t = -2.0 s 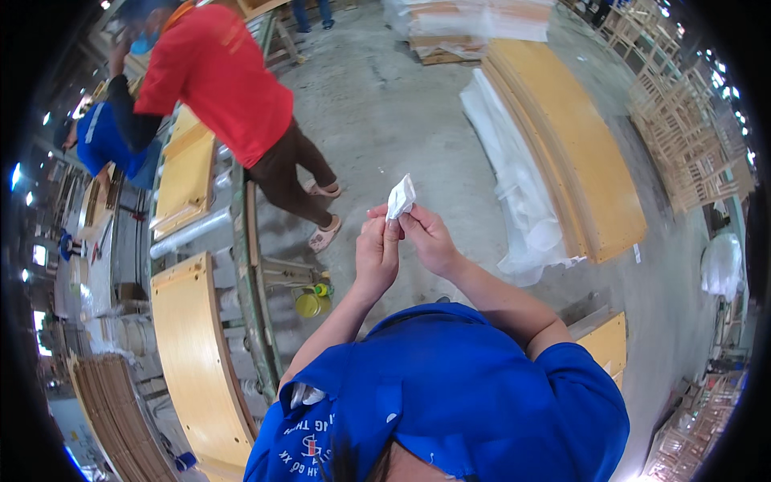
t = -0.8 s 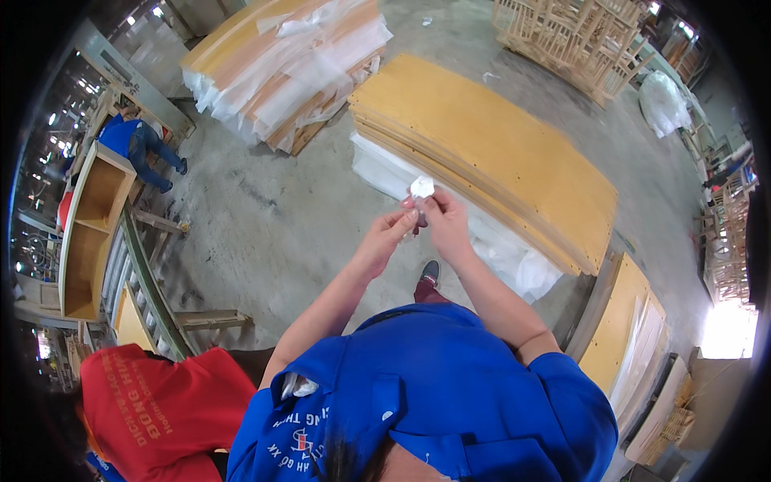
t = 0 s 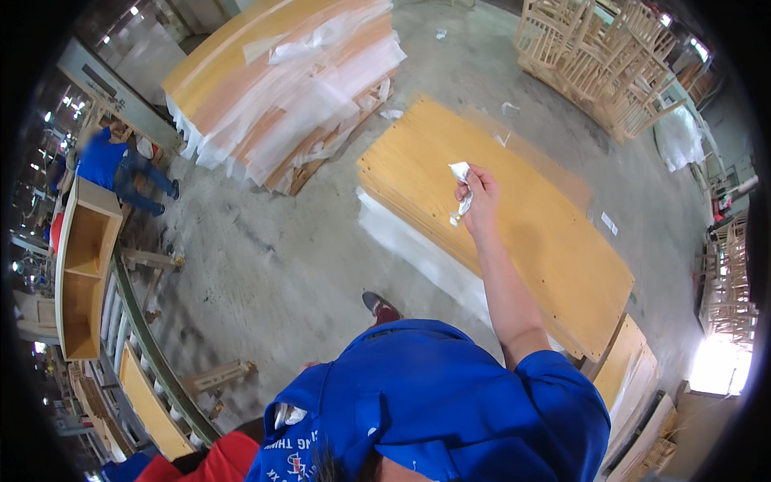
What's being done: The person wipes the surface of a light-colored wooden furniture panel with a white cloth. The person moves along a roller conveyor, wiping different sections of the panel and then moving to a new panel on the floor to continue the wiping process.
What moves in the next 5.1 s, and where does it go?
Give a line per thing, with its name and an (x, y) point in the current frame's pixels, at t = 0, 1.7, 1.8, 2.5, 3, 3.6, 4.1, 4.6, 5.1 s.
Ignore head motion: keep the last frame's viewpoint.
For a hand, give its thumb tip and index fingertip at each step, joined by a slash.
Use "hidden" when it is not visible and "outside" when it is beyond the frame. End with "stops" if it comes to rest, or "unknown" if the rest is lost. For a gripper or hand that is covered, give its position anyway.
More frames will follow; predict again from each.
small white cloth-like glue pouch: (461, 183) (432, 112) (433, 112) (433, 112) (430, 116) (413, 135) (407, 142) (396, 153) (375, 172)
left hand: (318, 362)/(317, 363) (294, 284)/(295, 289) (293, 282)/(294, 287) (293, 276)/(294, 281) (295, 276)/(296, 280) (296, 274)/(297, 278) (297, 274)/(298, 279) (297, 279)/(299, 284) (300, 283)/(301, 287)
right hand: (467, 174)/(464, 166) (430, 106)/(435, 107) (430, 106)/(435, 107) (431, 107)/(435, 109) (428, 111)/(431, 113) (411, 131)/(413, 132) (405, 139)/(407, 140) (394, 150)/(397, 149) (373, 169)/(375, 168)

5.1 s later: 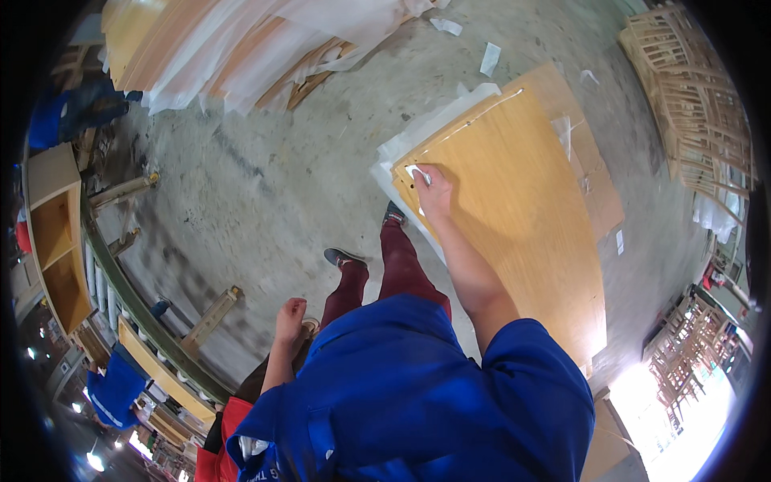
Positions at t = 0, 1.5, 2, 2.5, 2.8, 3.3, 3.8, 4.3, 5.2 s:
small white cloth-like glue pouch: (418, 176) (428, 182) (435, 192) (460, 230) (472, 246) (481, 264) (479, 265) (495, 297) (508, 323)
left hand: (304, 302)/(304, 301) (306, 332)/(306, 330) (307, 327)/(307, 324) (309, 328)/(307, 325) (311, 327)/(310, 324) (312, 325)/(310, 322) (313, 329)/(312, 325) (335, 313)/(332, 310) (367, 317)/(363, 312)
right hand: (417, 171)/(420, 166) (425, 180)/(429, 174) (432, 189)/(435, 184) (458, 227)/(461, 221) (470, 244)/(472, 239) (480, 264)/(482, 259) (479, 265)/(480, 260) (496, 296)/(498, 292) (510, 324)/(511, 321)

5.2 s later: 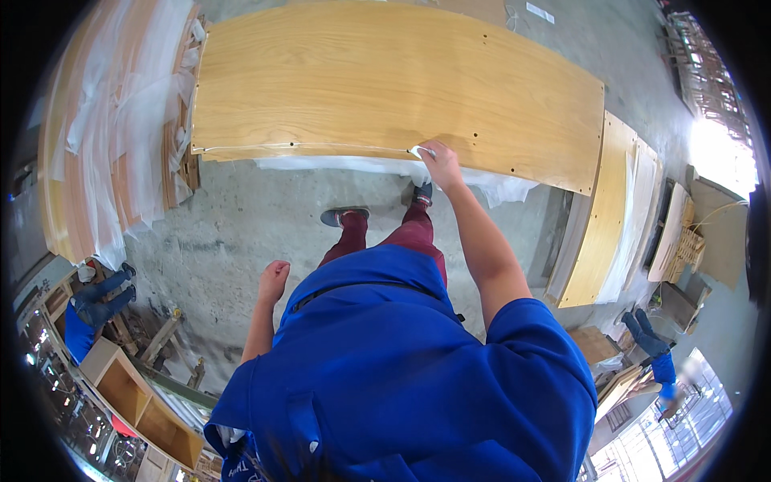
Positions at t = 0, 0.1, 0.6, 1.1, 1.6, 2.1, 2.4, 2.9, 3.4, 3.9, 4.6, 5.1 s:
small white cloth-like glue pouch: (420, 152) (421, 152) (477, 164) (515, 173) (521, 173) (565, 188) (577, 194) (579, 193) (586, 193) (593, 196) (602, 122) (602, 96)
left hand: (288, 265)/(288, 265) (290, 267)/(290, 267) (306, 255)/(305, 255) (324, 244)/(322, 244) (333, 244)/(330, 244) (350, 235)/(346, 234) (355, 233)/(351, 232) (358, 233)/(354, 232) (359, 230)/(354, 228) (365, 235)/(362, 235) (427, 227)/(423, 227) (431, 239)/(425, 241)
right hand: (420, 150)/(421, 147) (422, 151)/(424, 148) (477, 160)/(479, 159) (516, 171)/(517, 172) (523, 171)/(523, 171) (566, 184)/(566, 186) (581, 191)/(580, 192) (583, 190)/(582, 192) (593, 189)/(588, 187) (600, 197)/(596, 187) (609, 117)/(605, 114) (602, 90)/(601, 87)

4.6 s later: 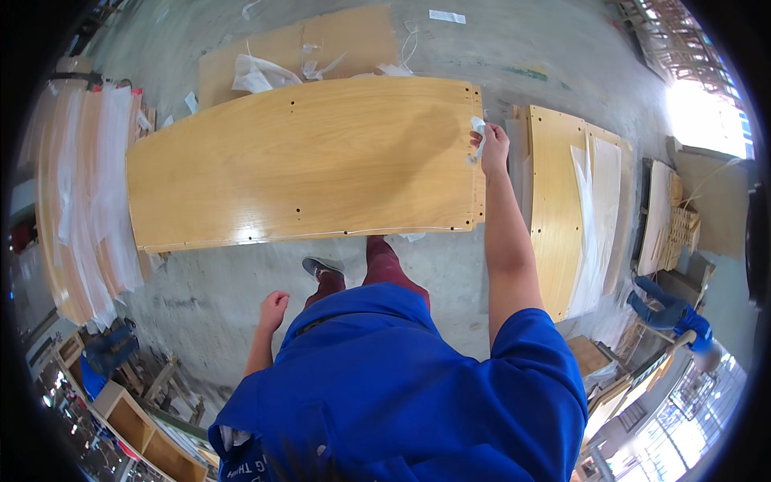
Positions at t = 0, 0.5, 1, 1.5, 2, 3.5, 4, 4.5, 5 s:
small white cloth-like glue pouch: (478, 134) (479, 98) (473, 97) (473, 97) (475, 120) (478, 196) (474, 222) (469, 208) (320, 126)
left hand: (287, 295)/(289, 294) (290, 305)/(291, 306) (290, 302)/(290, 302) (290, 305)/(291, 305) (289, 299)/(290, 297) (283, 286)/(283, 286) (282, 279)/(282, 277) (286, 283)/(285, 281) (250, 313)/(251, 313)
right hand: (487, 123)/(482, 121) (476, 92)/(478, 88) (475, 86)/(476, 85) (474, 86)/(475, 86) (476, 110)/(477, 110) (478, 191)/(479, 190) (475, 219)/(476, 220) (471, 200)/(469, 202) (317, 117)/(319, 112)

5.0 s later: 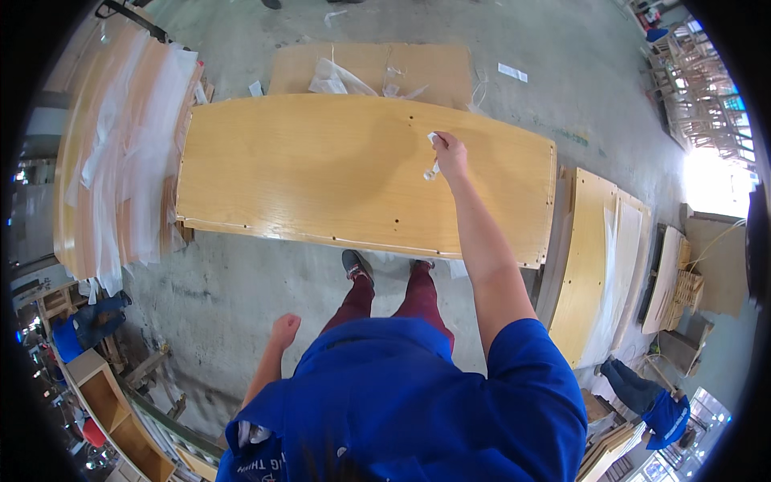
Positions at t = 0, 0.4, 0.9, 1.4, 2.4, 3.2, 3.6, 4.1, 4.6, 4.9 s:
small white cloth-like glue pouch: (434, 147) (426, 125) (422, 125) (422, 146) (410, 223) (388, 244) (450, 289) (509, 409) (524, 434) (549, 448)
left hand: (301, 317)/(299, 318) (284, 329)/(283, 331) (281, 321)/(281, 322) (281, 310)/(283, 310) (279, 300)/(280, 300) (277, 297)/(275, 299) (408, 296)/(412, 290) (496, 410)/(491, 404) (511, 435)/(511, 429) (540, 451)/(533, 450)
right hand: (435, 138)/(434, 133) (425, 114)/(426, 112) (422, 113)/(424, 113) (422, 136)/(423, 136) (410, 218)/(412, 219) (395, 240)/(399, 233) (458, 289)/(452, 277) (504, 427)/(514, 414) (517, 437)/(518, 430) (540, 453)/(546, 445)

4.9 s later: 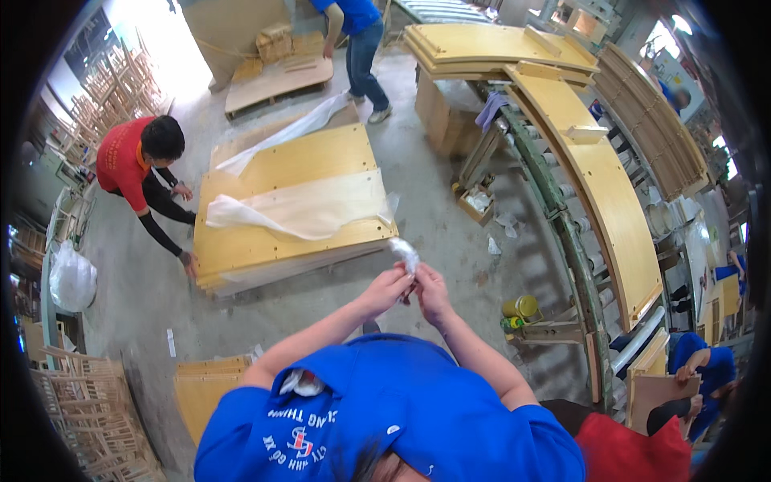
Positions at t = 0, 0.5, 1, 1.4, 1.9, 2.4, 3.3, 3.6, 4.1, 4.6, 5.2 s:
small white cloth-like glue pouch: (405, 255) (493, 215) (551, 185) (578, 194) (594, 182) (603, 187) (647, 298) (650, 317) (647, 316) (652, 300) (652, 293)
left hand: (410, 277)/(417, 283) (490, 236)/(487, 237) (552, 197)/(550, 205) (578, 202)/(574, 210) (587, 184)/(582, 184) (602, 184)/(599, 192) (623, 255)/(623, 252) (619, 255)/(623, 253) stops
right hand: (417, 268)/(402, 265) (499, 228)/(484, 222) (556, 197)/(545, 189) (579, 204)/(572, 197) (593, 186)/(588, 180) (600, 189)/(597, 185) (647, 302)/(646, 302) (649, 322)/(650, 321) (653, 316)/(654, 312) (655, 297)/(654, 298) (655, 291)/(653, 292)

